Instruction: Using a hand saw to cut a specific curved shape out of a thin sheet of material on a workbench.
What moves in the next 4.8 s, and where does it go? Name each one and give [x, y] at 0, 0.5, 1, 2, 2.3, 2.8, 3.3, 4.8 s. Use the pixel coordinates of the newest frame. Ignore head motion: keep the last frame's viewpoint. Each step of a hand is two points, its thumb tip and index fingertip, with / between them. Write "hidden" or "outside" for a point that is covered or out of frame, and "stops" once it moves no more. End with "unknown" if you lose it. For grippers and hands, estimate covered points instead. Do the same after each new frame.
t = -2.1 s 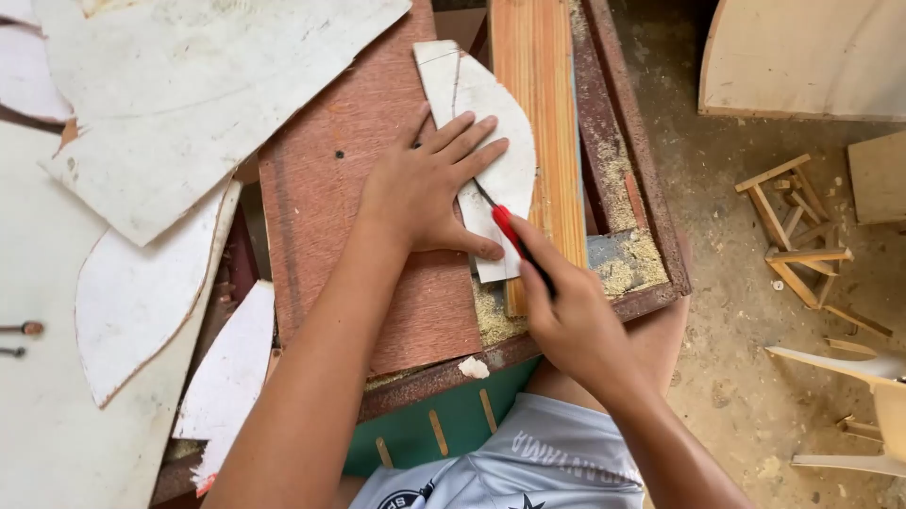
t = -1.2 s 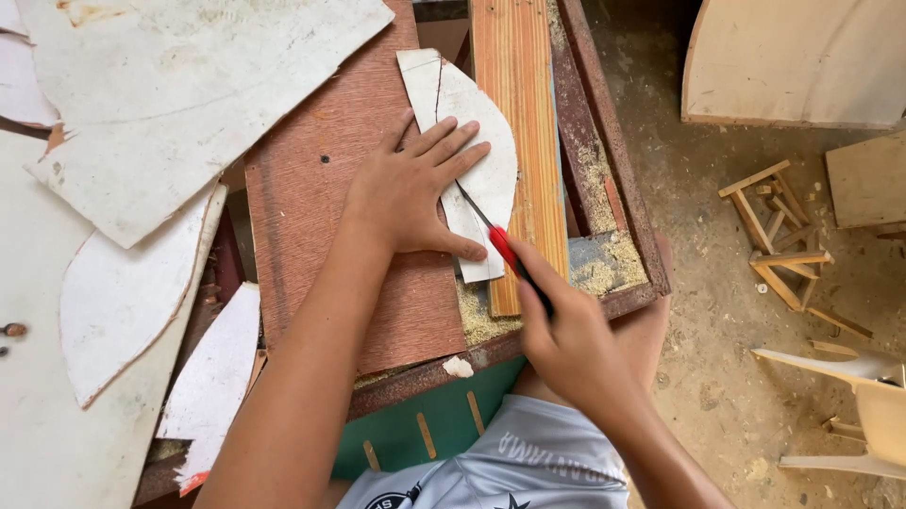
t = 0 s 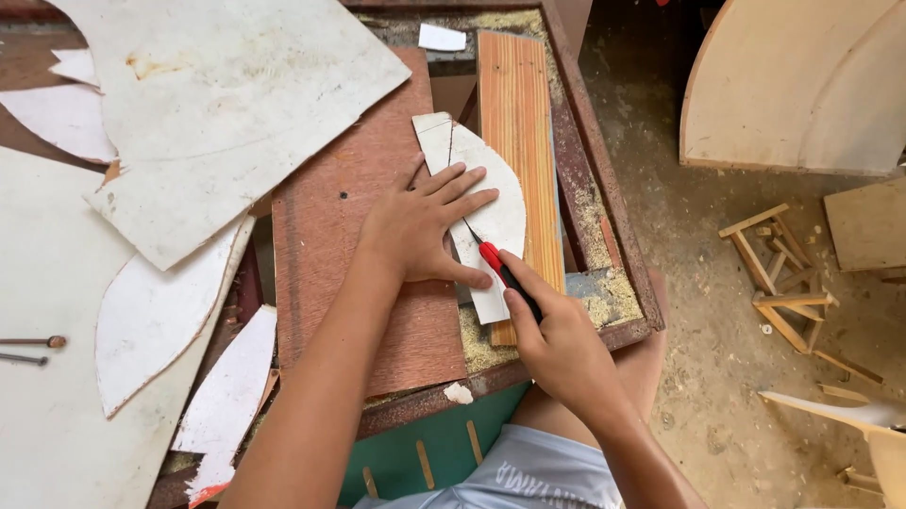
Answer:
hand saw with red and black handle: [488, 252] [490, 248] [471, 253] [522, 301] [547, 328] [582, 352] [588, 370] [538, 327]
right hand: [511, 290]/[494, 251] [525, 279]/[511, 247] [484, 298]/[476, 253] [561, 361]/[539, 302] [597, 408]/[578, 343] [651, 436]/[627, 366] [658, 462]/[626, 387] [581, 392]/[554, 330]

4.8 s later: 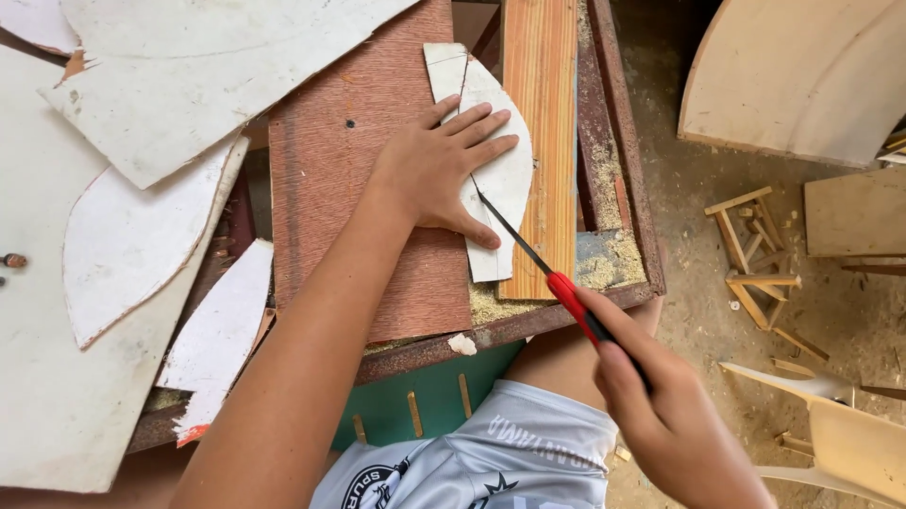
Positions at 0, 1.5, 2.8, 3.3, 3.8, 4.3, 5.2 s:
hand saw with red and black handle: [558, 283] [586, 297] [544, 259] [546, 225] [562, 274] [504, 209] [507, 207]
small white curved plywood piece with a slit: [484, 156] [472, 159] [477, 156] [475, 156] [476, 156] [478, 157] [493, 173]
right hand: [600, 352]/[573, 287] [636, 366]/[607, 300] [584, 307]/[553, 262] [593, 266]/[561, 227] [605, 328]/[575, 273] [551, 242]/[525, 211] [564, 235]/[545, 201]

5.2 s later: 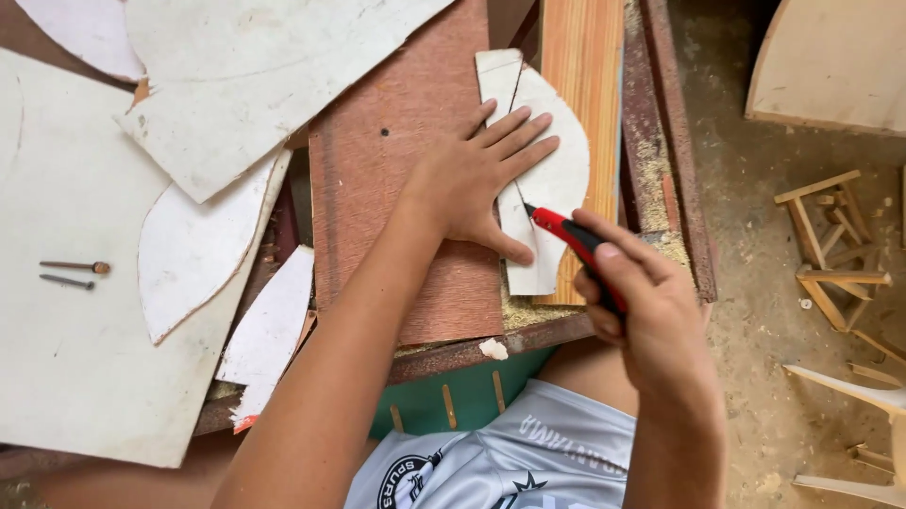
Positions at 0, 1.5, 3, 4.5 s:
hand saw with red and black handle: [544, 216] [648, 283] outside [652, 367]
small white curved plywood piece with a slit: [535, 167] [519, 190] [395, 162] [484, 144]
left hand: [536, 268]/[559, 141] [475, 333]/[450, 361] unknown
right hand: [603, 248]/[584, 209] [695, 347]/[640, 356] [905, 109]/[892, 123] [683, 447]/[687, 378]

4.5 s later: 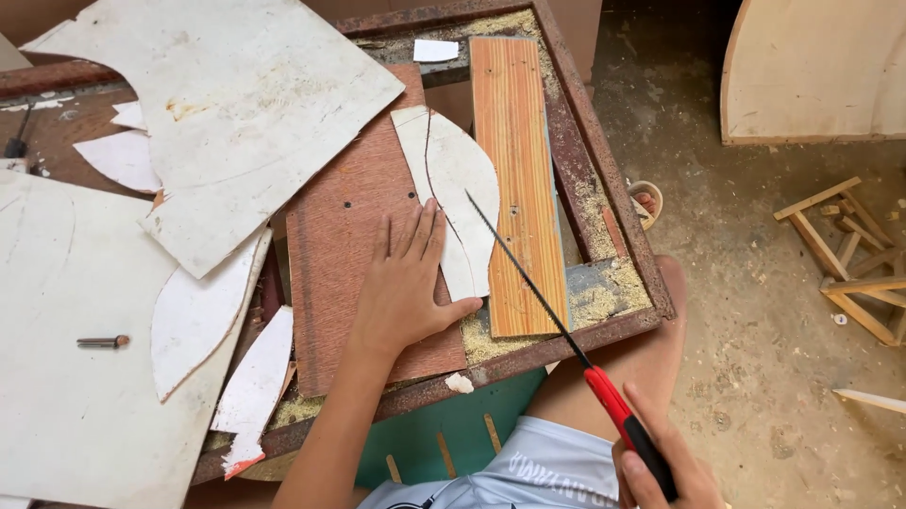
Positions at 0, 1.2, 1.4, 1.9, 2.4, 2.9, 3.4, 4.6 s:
hand saw with red and black handle: [595, 376] [549, 360] [548, 360] [527, 332] [498, 298] [502, 298] [478, 269] [497, 311]
small white curved plywood piece with a slit: [453, 201] [456, 190] [461, 189] [474, 191] [472, 195] [477, 196] [478, 192] [510, 245]
left hand: [482, 303]/[443, 210] [475, 295]/[439, 215] [477, 294]/[440, 215] [483, 301]/[445, 218] [485, 302]/[446, 218] [488, 302]/[446, 219] [485, 306]/[448, 223] [440, 318]/[414, 363]
right hand: [631, 451]/[627, 383] [595, 441]/[573, 366] [590, 434]/[566, 359] [564, 407]/[547, 336] [523, 348]/[506, 294] [529, 340]/[508, 293] [498, 303]/[482, 261] [525, 357]/[520, 365]

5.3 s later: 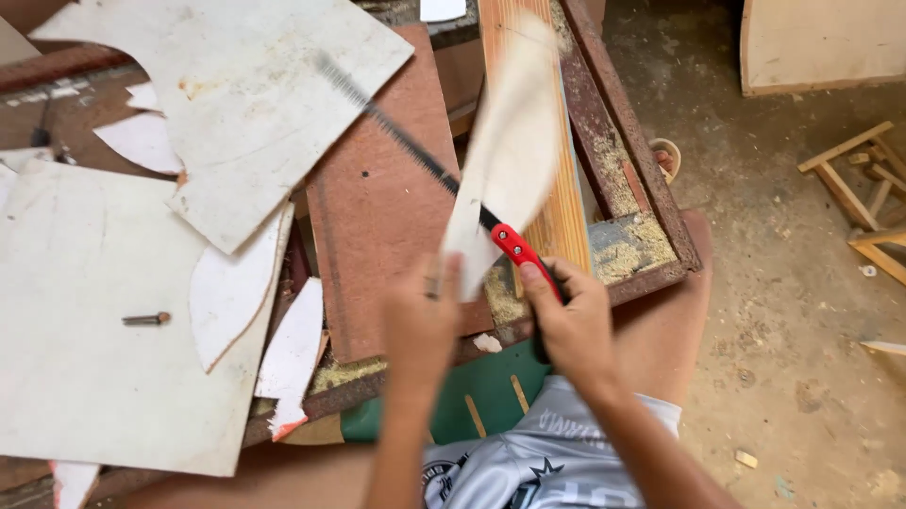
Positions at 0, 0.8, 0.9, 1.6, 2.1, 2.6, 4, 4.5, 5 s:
hand saw with red and black handle: [503, 235] [493, 283] [493, 281] [514, 235] [519, 246] [601, 182] [594, 175] [586, 215] [613, 358]
small white curved plywood piece with a slit: [507, 153] [504, 258] [503, 263] [519, 214] [530, 212] [479, 211] [463, 167] [464, 159] [459, 158]
left hand: [459, 260]/[449, 301] [434, 311]/[427, 314] [420, 298]/[424, 292] [442, 266]/[444, 259] [457, 265]/[457, 262] [399, 276]/[399, 272] [491, 248]/[465, 284] [510, 266]/[472, 178] [490, 239]/[451, 169]
right hand: [525, 272]/[514, 287] [531, 300]/[529, 307] [530, 291]/[529, 300] [548, 242]/[555, 238] [544, 274]/[542, 273] [619, 217]/[609, 239] [571, 226]/[598, 195] [594, 276]/[607, 225] [650, 414]/[640, 368]

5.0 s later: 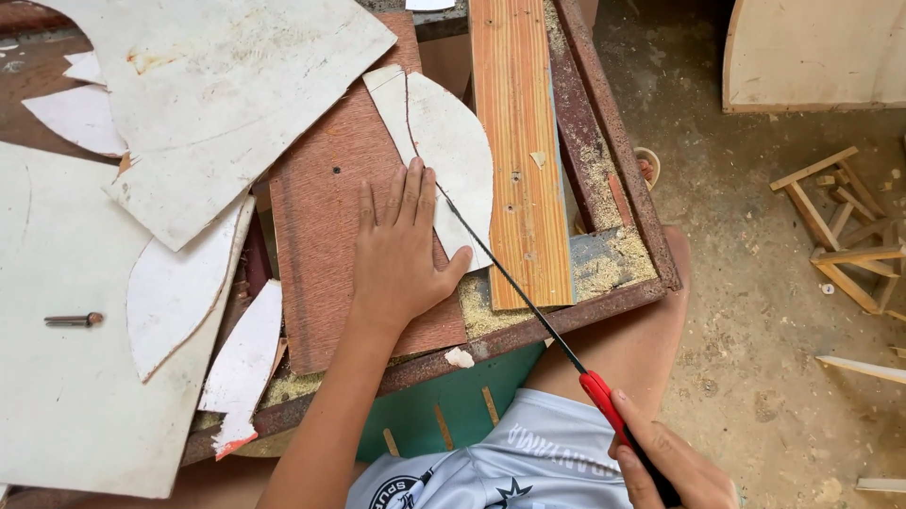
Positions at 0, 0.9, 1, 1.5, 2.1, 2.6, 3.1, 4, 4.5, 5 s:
hand saw with red and black handle: [590, 382] [586, 396] [586, 394] [575, 394] [587, 408] [562, 382] [588, 392] [578, 381] [569, 364] [560, 345]
small white curved plywood piece with a slit: [440, 158] [441, 160] [440, 160] [442, 158] [446, 176] [459, 189] [462, 191] [467, 195] stops
right hand: [626, 442]/[618, 394] [616, 455]/[610, 411] [615, 454]/[609, 407] [600, 458]/[592, 404] [608, 464]/[600, 416] [591, 451]/[579, 395] [612, 460]/[606, 407] [607, 453]/[600, 390] [599, 446]/[585, 368] [591, 420]/[577, 349]

